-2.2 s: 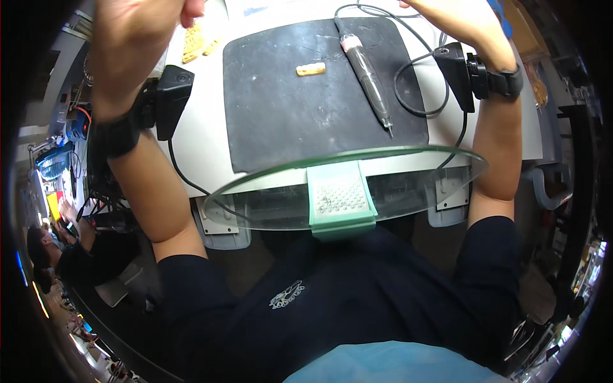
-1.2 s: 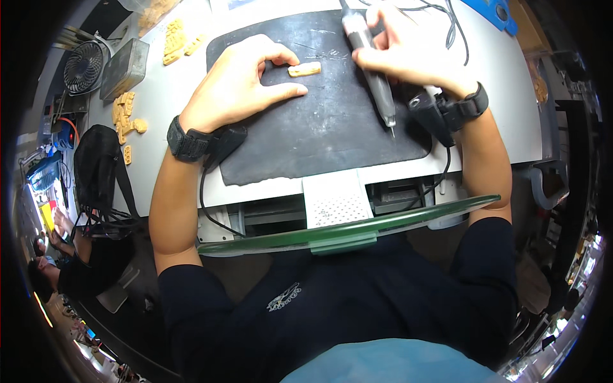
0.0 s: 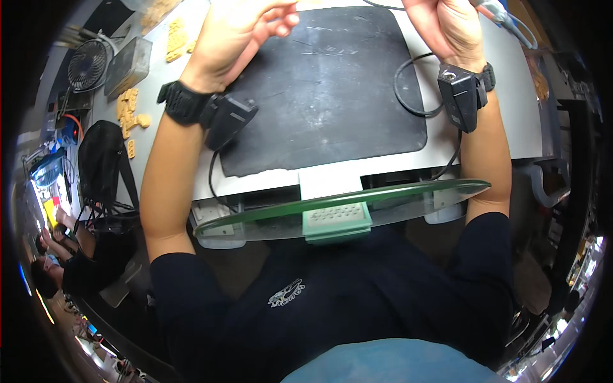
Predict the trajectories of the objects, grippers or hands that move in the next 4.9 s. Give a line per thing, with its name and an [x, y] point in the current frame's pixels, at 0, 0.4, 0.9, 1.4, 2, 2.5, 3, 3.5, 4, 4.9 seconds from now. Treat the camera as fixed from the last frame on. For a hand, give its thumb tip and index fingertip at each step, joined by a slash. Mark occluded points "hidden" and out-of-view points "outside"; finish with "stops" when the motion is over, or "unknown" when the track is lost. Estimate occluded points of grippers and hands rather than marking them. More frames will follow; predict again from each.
small yellow carved piece: hidden hidden [288, 13] [293, 17] [296, 59] stops
gray corded rotary carving tool: [476, 3] outside [438, 0] outside [452, 5] [355, 45] [353, 24] stops
left hand: outside/[289, 1] [272, 5]/[292, 3] [265, 21]/[281, 15] [268, 25]/[284, 20] [296, 66]/[292, 55] [286, 35]/[285, 22] [392, 53]/[376, 54] [440, 95]/[432, 65] [457, 88]/[442, 90] [440, 101]/[431, 78]
right hand: outside outside outside outside outside [341, 33]/[359, 18] [367, 21]/[379, 1] [368, 10]/outside outside outside

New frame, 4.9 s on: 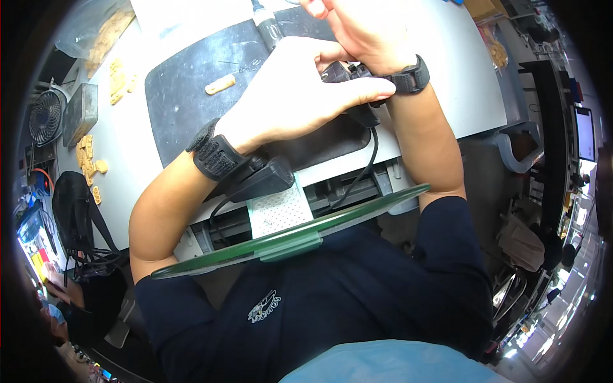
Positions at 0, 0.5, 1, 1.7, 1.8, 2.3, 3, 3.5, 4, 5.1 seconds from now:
left hand: [373, 95]/[363, 71] [377, 95]/[365, 75] [360, 55]/[358, 53] outside [301, 26]/[313, 20] [317, 57]/[336, 42] [374, 93]/[359, 80] [381, 87]/[358, 92] [376, 99]/[356, 92] [378, 95]/[353, 85]
right hand: outside outside outside outside outside [315, 5]/outside outside outside outside outside

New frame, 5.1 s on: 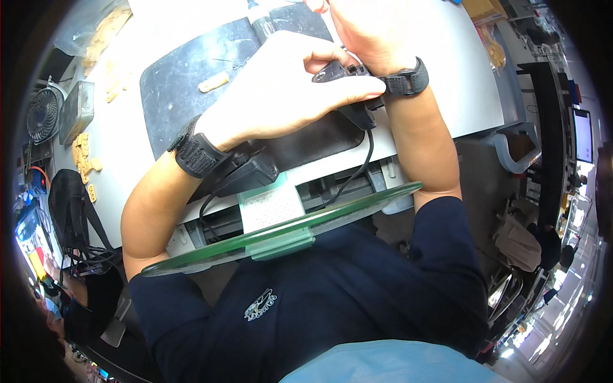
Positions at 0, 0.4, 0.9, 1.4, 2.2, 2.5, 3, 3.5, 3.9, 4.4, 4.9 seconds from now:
left hand: [374, 93]/[348, 82] [374, 84]/[352, 83] [302, 20]/[327, 31] [369, 93]/[360, 80] outside outside outside outside outside outside outside
right hand: outside outside [360, 11]/[311, 23] outside/[288, 10] [188, 95]/[220, 108] [177, 85]/[208, 98] [182, 100]/[225, 96] [192, 85]/[175, 57] [200, 107]/[172, 59] [241, 157]/[185, 81] [250, 132]/[226, 74]

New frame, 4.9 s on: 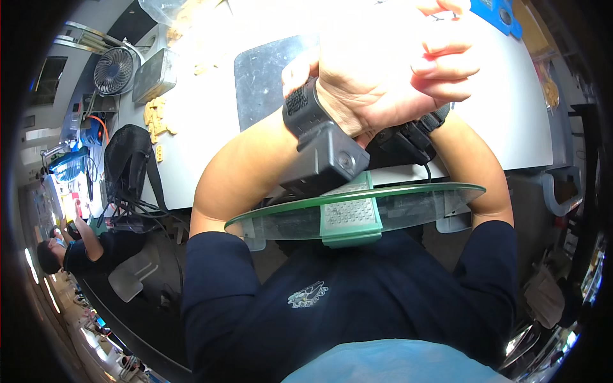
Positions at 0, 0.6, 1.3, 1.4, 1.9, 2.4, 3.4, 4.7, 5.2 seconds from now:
left hand: outside/[372, 9] outside outside unknown
right hand: [344, 129]/[330, 74] [337, 104]/[328, 66] [335, 40]/[331, 42] [331, 43]/[324, 47] [310, 78]/[298, 62] [313, 72]/[307, 72] [302, 73]/[297, 59] [304, 78]/[289, 68] [303, 97]/[296, 52]

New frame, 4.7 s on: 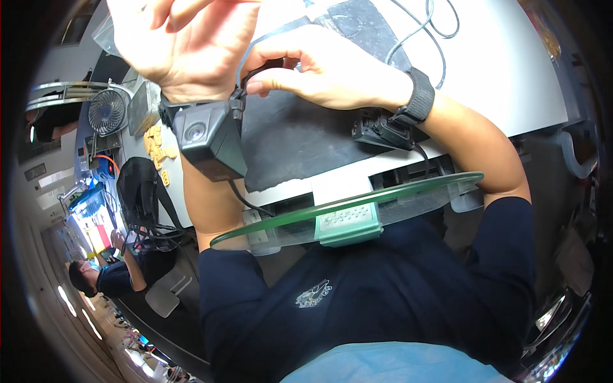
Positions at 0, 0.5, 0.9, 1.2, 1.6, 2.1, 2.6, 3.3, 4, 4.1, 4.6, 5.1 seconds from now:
small yellow carved piece: [276, 81] [276, 81] [276, 81] [276, 81] [276, 81] [276, 81] [276, 81] [278, 62] [279, 57] [278, 55] [270, 53] [269, 44]
gray corded rotary carving tool: [323, 20] [323, 20] [323, 20] [323, 20] [323, 20] [323, 20] [328, 38] outside outside outside outside outside
right hand: [254, 88]/[240, 81] [259, 106]/[244, 62] [464, 69]/[430, 84] [461, 83]/[427, 99] outside/[383, 27] outside [319, 53]/[343, 20] outside outside outside outside outside

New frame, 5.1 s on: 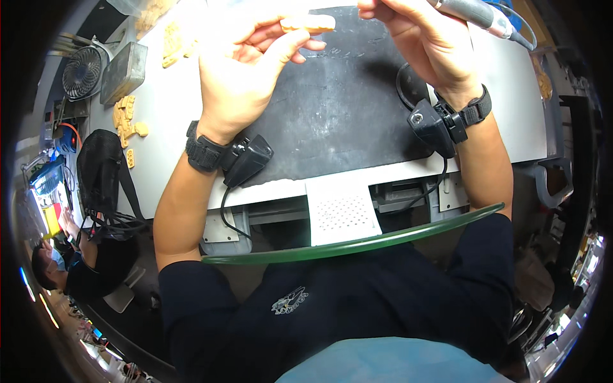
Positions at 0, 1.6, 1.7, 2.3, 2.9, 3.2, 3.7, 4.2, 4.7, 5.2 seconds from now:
small yellow carved piece: [307, 24] [305, 18] [306, 20] outside [310, 15] [307, 14] [307, 11] [305, 9] [296, 18] [300, 25]
gray corded rotary carving tool: [450, 4] [412, 14] [413, 16] [422, 11] [413, 22] [409, 20] [416, 21] [431, 8] outside [433, 11]
left hand: [296, 36]/[296, 11] [303, 37]/[305, 13] [303, 37]/[306, 13] [307, 12]/[314, 3] [301, 41]/[298, 10] [293, 40]/[287, 8] [301, 38]/[296, 2] [298, 35]/[290, 7] [290, 34]/[291, 15] [298, 41]/[302, 22]
right hand: [400, 1]/outside [350, 37]/[336, 2] [350, 36]/[336, 2] [350, 25]/outside [351, 38]/[321, 17] [345, 30]/[317, 19] [353, 31]/[329, 14] [364, 5]/outside outside [392, 7]/outside

